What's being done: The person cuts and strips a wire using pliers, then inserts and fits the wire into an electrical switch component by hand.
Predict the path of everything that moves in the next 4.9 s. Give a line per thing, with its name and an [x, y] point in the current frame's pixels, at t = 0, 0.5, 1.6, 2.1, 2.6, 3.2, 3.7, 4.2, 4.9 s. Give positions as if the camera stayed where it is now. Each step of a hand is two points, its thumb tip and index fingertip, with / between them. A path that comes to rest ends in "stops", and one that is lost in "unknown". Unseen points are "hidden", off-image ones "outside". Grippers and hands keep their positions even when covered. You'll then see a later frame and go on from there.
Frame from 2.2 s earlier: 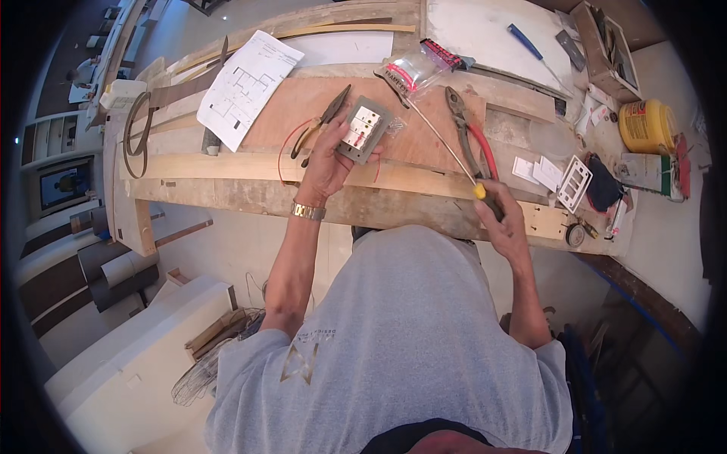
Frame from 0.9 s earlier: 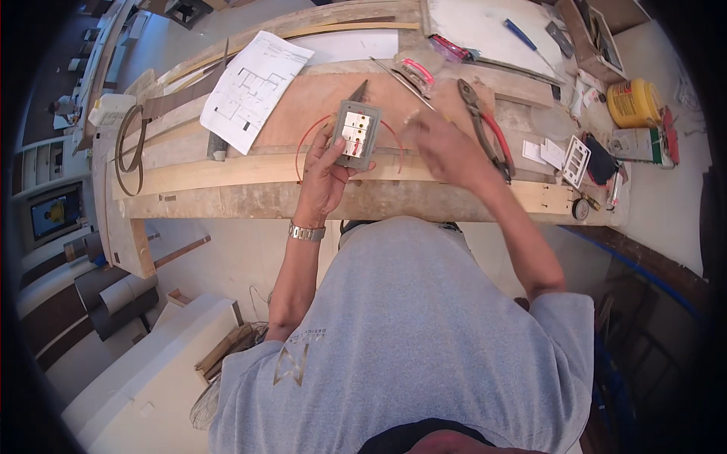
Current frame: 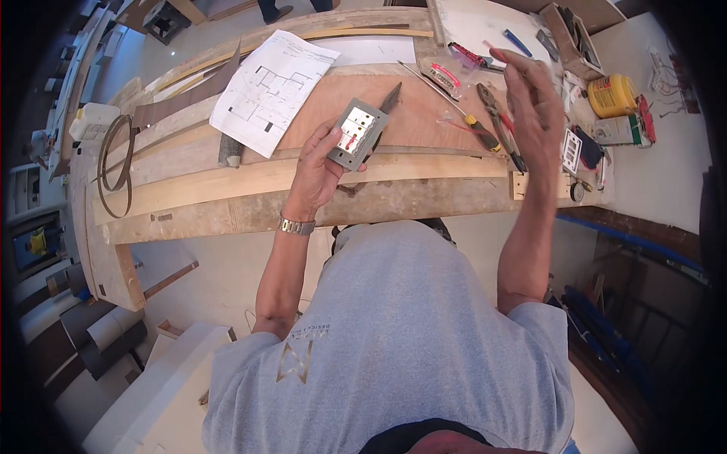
grey and white electrical switch: [357, 134] [417, 141] [424, 138] [411, 126] [426, 121] stops
red wire: [500, 62] [528, 185] [523, 173] [546, 160] [542, 124] [528, 136] [527, 162] [524, 161] [533, 153]
left hand: [336, 129]/[349, 117] [404, 133]/[410, 114] [426, 142]/[414, 111] [419, 127]/[400, 108] [428, 128]/[418, 107] unknown
right hand: [510, 69]/[506, 49] [453, 133]/[449, 129] [460, 125]/[457, 116] [504, 95]/[502, 92] [540, 131]/[534, 128] [521, 142]/[516, 136] [508, 152]/[504, 147] [510, 158]/[503, 153] [531, 161]/[518, 152]

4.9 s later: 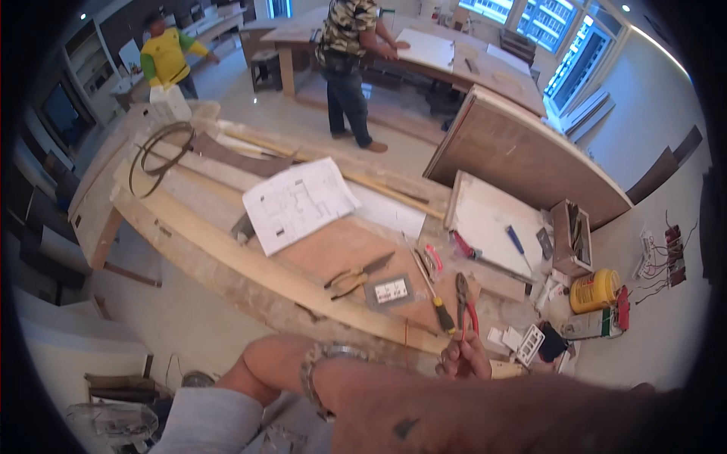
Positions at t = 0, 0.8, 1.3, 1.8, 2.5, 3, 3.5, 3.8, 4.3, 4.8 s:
red wire: [462, 338] [457, 340] [455, 342] [458, 348] [463, 352] [466, 352] [462, 360] [450, 351] [454, 347] [451, 352]
left hand: outside/[599, 446] outside/[605, 446] [591, 450]/[608, 437] outside/[606, 453] outside outside outside unknown
right hand: [469, 345]/[461, 335] [458, 349]/[450, 340] [464, 346]/[463, 336] [464, 355]/[462, 344] [462, 358]/[480, 317] [467, 356]/[483, 323] [464, 357]/[476, 327] [462, 347]/[481, 318] [458, 352]/[478, 329] [461, 353]/[476, 335]

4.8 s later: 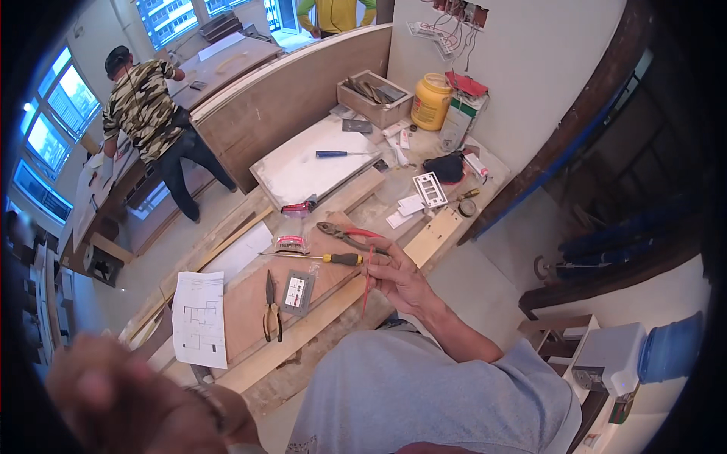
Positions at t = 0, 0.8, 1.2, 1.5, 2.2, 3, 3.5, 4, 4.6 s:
red wire: [368, 275] [358, 267] [363, 275] [353, 265] [323, 316] [321, 315] [288, 328] [295, 317] [272, 324]
yellow-handled needle-nose pliers: [271, 305] [271, 305] [271, 305] [271, 305] [271, 305] [271, 305] [270, 304] [259, 352] [303, 326]
left hand: [125, 399]/[104, 356] [113, 420]/[95, 416] [113, 389]/[90, 388] [164, 353]/[132, 348] [316, 320]/[318, 314] [312, 315]/[312, 315] [280, 313]/[263, 308] [277, 357]/[275, 350] [309, 331]/[316, 328]
right hand: [371, 268]/[368, 244] [361, 266]/[361, 233] [365, 259]/[363, 232] [360, 252]/[357, 232] [322, 294]/[322, 298] [321, 295]/[320, 298] [326, 282]/[331, 284] [332, 264]/[336, 270] [303, 283]/[306, 286]

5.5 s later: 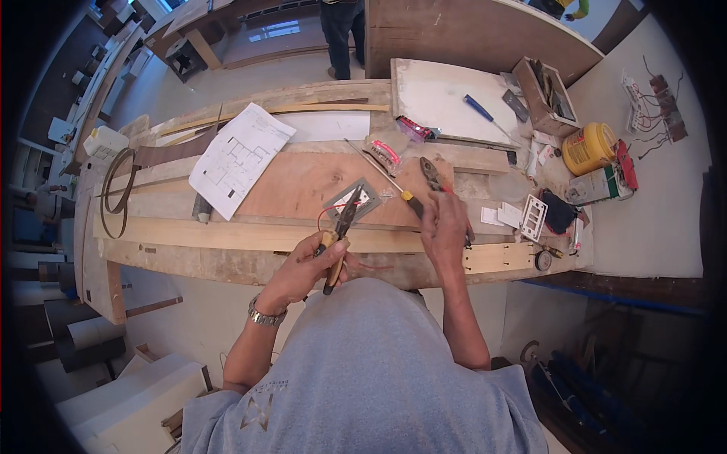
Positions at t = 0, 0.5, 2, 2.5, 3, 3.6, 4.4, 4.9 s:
red wire: [319, 218] [379, 266] hidden hidden [380, 205] [386, 213] [345, 211] [324, 210]
yellow-handled needle-nose pliers: [337, 238] [334, 238] [365, 227] [370, 234] [376, 234] [382, 244] [374, 235] [370, 236]
red-handled combination pliers: [438, 188] [439, 195] [420, 232] [424, 240] [425, 237] [427, 238] [424, 258] [455, 202]
left hand: [340, 242]/[347, 252] [335, 248]/[340, 248] [364, 237]/[378, 240] [372, 240]/[386, 249] [375, 253]/[387, 259] [380, 273]/[397, 264] [369, 258]/[372, 243] [372, 259]/[366, 235]
right hand: [424, 208]/[428, 195] [444, 231]/[450, 209] [421, 262]/[422, 231] [425, 267]/[428, 248] [426, 271]/[433, 242] [426, 263]/[431, 238] [417, 280]/[417, 254] [449, 226]/[461, 211]

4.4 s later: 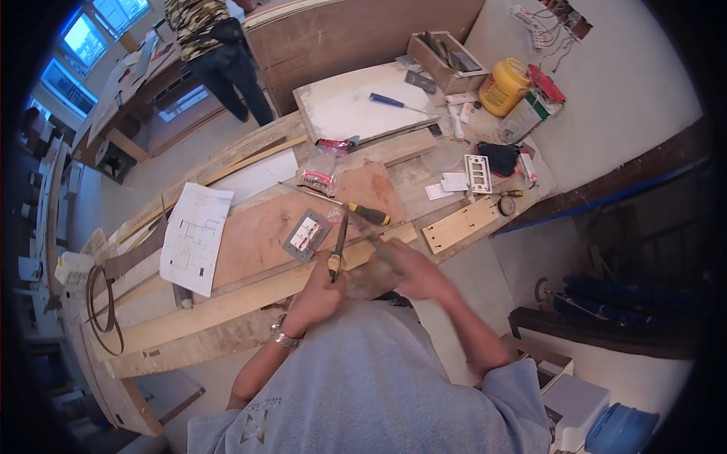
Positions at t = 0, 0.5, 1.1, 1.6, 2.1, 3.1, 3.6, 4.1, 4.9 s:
grey and white electrical switch: [307, 235] [307, 235] [307, 235] [307, 235] [307, 235] [307, 235] [302, 236] [305, 236] [311, 256]
red wire: [300, 242] [283, 250] [311, 235] [365, 202] [359, 249] [336, 278] [376, 263] [360, 252] [327, 248]
yellow-handled needle-nose pliers: [337, 252] [334, 255] [316, 269] [264, 270] [245, 255] stops
red-handled combination pliers: [386, 252] [396, 191] [375, 200] stops
left hand: [342, 274]/[339, 260] [344, 274]/[330, 256] [322, 297]/[338, 277] [285, 280]/[273, 267] [288, 245]/[284, 237] [317, 255]/[325, 266] [306, 255]/[281, 222] [306, 252]/[293, 224] [309, 261]/[300, 233]
right hand: [394, 274]/[383, 252] [404, 214]/[408, 196] [323, 247]/[310, 235] [366, 202]/[358, 205] [359, 253]/[356, 253] [343, 287]/[335, 286] [383, 269]/[382, 261] [361, 252]/[365, 253] [334, 251]/[332, 246]

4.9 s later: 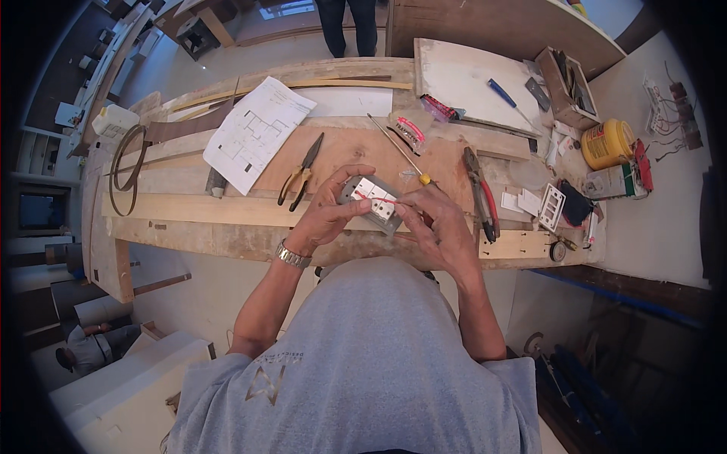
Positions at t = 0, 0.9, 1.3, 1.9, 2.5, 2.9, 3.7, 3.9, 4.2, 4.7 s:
grey and white electrical switch: [373, 202] [378, 198] [376, 198] [373, 205] [378, 212] [378, 204] [378, 189] [382, 186] stops
red wire: [398, 203] [401, 205] [441, 215] [395, 204] [399, 202] [401, 196] [423, 183] [412, 188] [407, 188] [403, 189]
left hand: [371, 206]/[373, 175] [368, 191]/[375, 167] [375, 194]/[377, 169] [371, 189]/[375, 176] [377, 198]/[377, 197] [377, 193]/[376, 190] [367, 180]/[371, 178] [368, 178]/[374, 174] [374, 187]/[376, 172] [381, 184]/[377, 179]
right hand: [403, 210]/[403, 204] [406, 212]/[405, 205] [404, 229]/[398, 213] [402, 218]/[397, 203] [409, 208]/[410, 201] [412, 203]/[413, 196] [435, 188]/[435, 185] [414, 190]/[412, 193] [409, 188]/[407, 192] [406, 190]/[406, 195]

